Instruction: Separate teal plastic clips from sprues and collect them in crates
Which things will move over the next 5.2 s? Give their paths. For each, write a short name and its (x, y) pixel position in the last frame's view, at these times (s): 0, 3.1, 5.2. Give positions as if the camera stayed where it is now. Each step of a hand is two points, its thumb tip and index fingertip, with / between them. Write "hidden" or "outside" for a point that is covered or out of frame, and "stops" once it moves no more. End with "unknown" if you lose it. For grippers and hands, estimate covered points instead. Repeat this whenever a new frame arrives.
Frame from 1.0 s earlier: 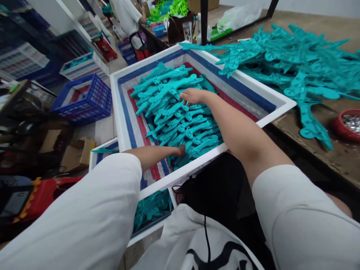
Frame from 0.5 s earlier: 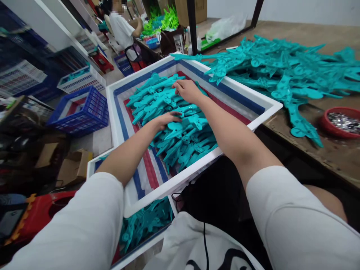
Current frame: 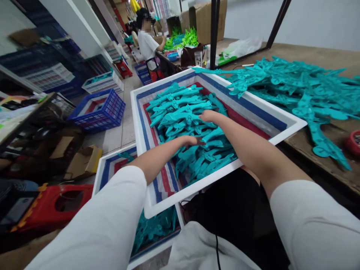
right hand: (196, 116)/(199, 117) (185, 101)/(186, 101) (188, 95)/(188, 101)

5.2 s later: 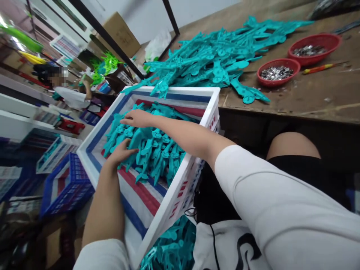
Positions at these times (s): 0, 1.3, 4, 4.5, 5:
long teal plastic part: hidden hidden (41, 234) (117, 250) hidden
left hand: (145, 148)/(138, 142) (160, 156)/(150, 148) (114, 126)/(130, 129) (164, 157)/(160, 152) (160, 159)/(158, 152)
right hand: (122, 125)/(129, 128) (143, 127)/(151, 130) (132, 96)/(131, 103) (150, 127)/(153, 130) (143, 129)/(149, 130)

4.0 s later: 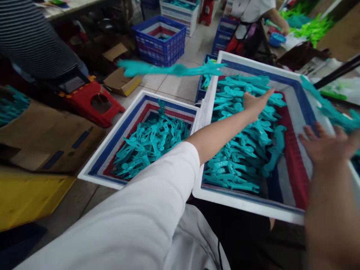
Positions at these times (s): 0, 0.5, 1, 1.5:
long teal plastic part: (172, 70) (150, 128) hidden hidden
left hand: (273, 93)/(258, 104) (224, 142)/(226, 135) (227, 142)/(231, 136) (296, 115)/(283, 113)
right hand: (346, 122)/(313, 110) (274, 132)/(265, 134) (274, 128)/(267, 130) (284, 110)/(284, 105)

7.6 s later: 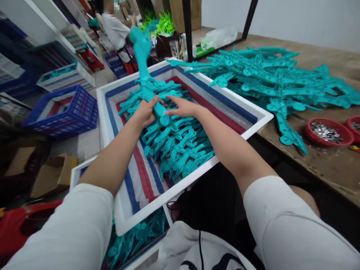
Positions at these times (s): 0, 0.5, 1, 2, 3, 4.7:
long teal plastic part: (147, 84) (147, 94) (64, 119) hidden hidden hidden
long teal plastic part: hidden hidden hidden (173, 132) (57, 101) hidden
left hand: (162, 94)/(161, 99) (166, 107)/(163, 91) (78, 78)/(83, 65) (179, 128)/(177, 127) (137, 84)/(125, 82) (161, 114)/(155, 115)

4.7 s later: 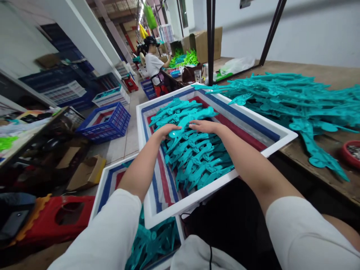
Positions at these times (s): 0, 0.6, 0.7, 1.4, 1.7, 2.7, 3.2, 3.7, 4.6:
long teal plastic part: (181, 129) (158, 106) (147, 108) hidden hidden hidden hidden hidden hidden
long teal plastic part: (187, 121) (234, 49) (271, 53) hidden hidden hidden hidden hidden hidden
long teal plastic part: hidden hidden hidden hidden (193, 133) (170, 113) (118, 168) hidden hidden
long teal plastic part: hidden hidden hidden hidden (199, 131) (187, 96) hidden hidden hidden
left hand: (185, 127)/(180, 128) (193, 115)/(183, 107) (183, 109)/(173, 103) (201, 168)/(198, 164) (203, 134)/(196, 135) (192, 119)/(186, 111) (197, 140)/(192, 138) (202, 165)/(199, 163) (184, 114)/(174, 107)
right hand: (186, 127)/(186, 124) (217, 86)/(208, 93) (218, 89)/(209, 95) (194, 122)/(197, 126) (194, 120)/(198, 124) (198, 102)/(195, 107) (200, 113)/(201, 116) (199, 131)/(200, 130) unknown

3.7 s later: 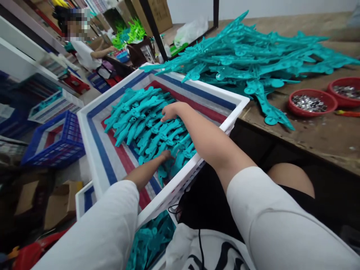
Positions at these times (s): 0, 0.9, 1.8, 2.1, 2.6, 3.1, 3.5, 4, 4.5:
long teal plastic part: hidden hidden hidden hidden (118, 96) (109, 95) (117, 67) hidden hidden
long teal plastic part: hidden hidden hidden hidden (119, 102) (110, 99) (97, 103) (89, 96) (36, 135)
long teal plastic part: hidden hidden hidden hidden (119, 108) (111, 104) (104, 109) (94, 105) (118, 114)
left hand: (180, 154)/(176, 154) (123, 109)/(113, 103) unknown

